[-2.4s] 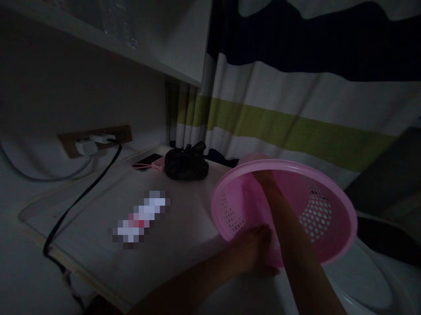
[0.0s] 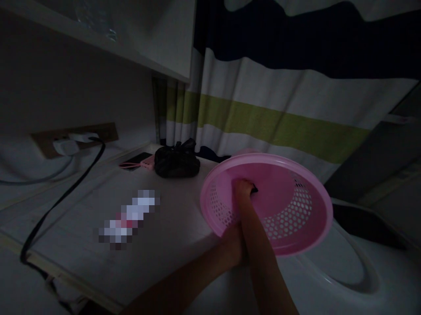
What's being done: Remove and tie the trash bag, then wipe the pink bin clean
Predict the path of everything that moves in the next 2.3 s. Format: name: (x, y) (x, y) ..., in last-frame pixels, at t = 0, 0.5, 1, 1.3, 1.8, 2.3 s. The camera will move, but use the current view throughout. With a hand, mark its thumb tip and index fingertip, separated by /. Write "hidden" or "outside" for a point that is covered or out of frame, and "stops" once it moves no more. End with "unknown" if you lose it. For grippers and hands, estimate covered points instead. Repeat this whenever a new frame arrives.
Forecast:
pink plastic bin: hidden hidden (276, 204) (275, 204) (272, 202) (263, 199)
black cloth: hidden (259, 186) (262, 178) (264, 171) (241, 172) (253, 196)

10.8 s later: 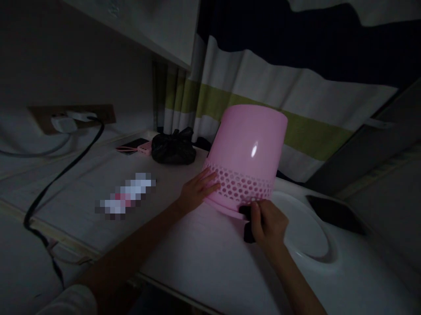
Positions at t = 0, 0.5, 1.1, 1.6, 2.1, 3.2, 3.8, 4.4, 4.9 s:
pink plastic bin: (246, 161) (242, 175) (239, 176) (245, 173) (244, 172) stops
black cloth: (248, 222) (242, 241) (245, 249) (213, 249) (206, 243) (199, 220) (197, 216) (207, 223) (198, 217)
left hand: (212, 191)/(217, 186) (200, 219)/(212, 214) (198, 218)/(195, 205) (199, 226)/(193, 212) (200, 225)/(193, 211) (199, 220)/(195, 212) (198, 217)/(195, 213) (201, 224)/(195, 212) (199, 218)/(195, 212)
right hand: (253, 206)/(249, 212) (240, 223)/(241, 229) (241, 234)/(241, 227) (213, 229)/(211, 228) (198, 245)/(205, 224) (203, 226)/(200, 219) (200, 221)/(196, 218) (215, 231)/(207, 230) (204, 225)/(199, 220)

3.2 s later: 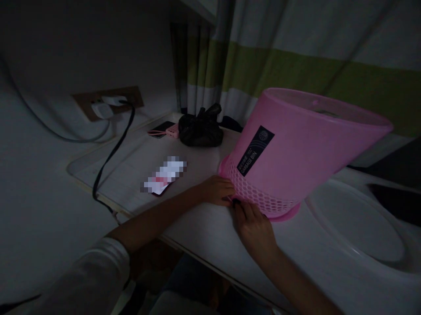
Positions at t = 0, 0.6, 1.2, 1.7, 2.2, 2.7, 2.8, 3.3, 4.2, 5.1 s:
pink plastic bin: (293, 152) (289, 152) (290, 150) (288, 151) (287, 151) (295, 152) (296, 153) (302, 156) (298, 154) (298, 150)
black cloth: (236, 205) (233, 201) (244, 209) (234, 201) (239, 207) (244, 212) (250, 213) (244, 210) (237, 204) (246, 207)
left hand: (233, 204)/(229, 196) (232, 201)/(229, 196) (237, 208)/(229, 196) (234, 202)/(229, 195) (230, 197)/(226, 194) (230, 202)/(222, 188) (229, 199)/(221, 186) (236, 206)/(233, 195) (238, 203)/(235, 198) (227, 190)/(226, 185)
right hand: (240, 211)/(236, 204) (237, 206)/(232, 203) (254, 218)/(244, 215) (241, 210)/(235, 204) (234, 205)/(230, 200) (255, 219)/(248, 218) (262, 221)/(253, 219) (253, 218)/(246, 218) (245, 211)/(240, 210) (254, 214)/(248, 215)

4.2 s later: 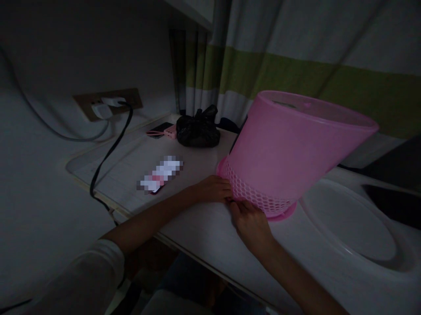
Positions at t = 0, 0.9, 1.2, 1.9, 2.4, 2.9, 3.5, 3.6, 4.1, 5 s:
black cloth: (230, 202) (239, 205) (241, 206) (245, 206) (244, 205) (244, 204) (244, 204) (245, 204) (253, 206) (260, 223)
left hand: (231, 202)/(229, 196) (222, 189)/(221, 184) (218, 181)/(219, 177) (239, 204)/(237, 201) (239, 203)/(236, 201) (234, 199)/(231, 194) (230, 193)/(226, 188) (229, 193)/(226, 187) (227, 191)/(225, 186) (225, 189)/(224, 185)
right hand: (238, 209)/(233, 208) (247, 212)/(241, 213) (251, 213)/(244, 212) (251, 212)/(246, 214) (249, 210)/(245, 213) (250, 210)/(245, 210) (252, 211)/(245, 210) (254, 211)/(246, 210) (267, 216)/(253, 207) (259, 214)/(255, 207)

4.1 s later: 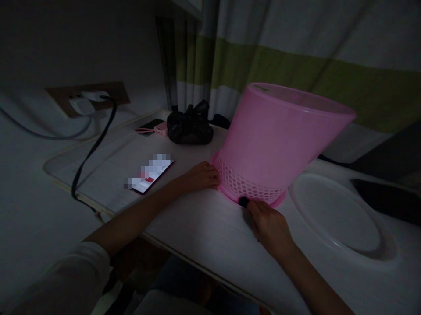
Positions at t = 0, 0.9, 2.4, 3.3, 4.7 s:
black cloth: (244, 203) (251, 220) (245, 220) (241, 213) (249, 219)
right hand: (258, 213)/(244, 204) (250, 211)/(246, 204) (250, 212)/(241, 207) (250, 214)/(241, 211) (256, 214)/(248, 211)

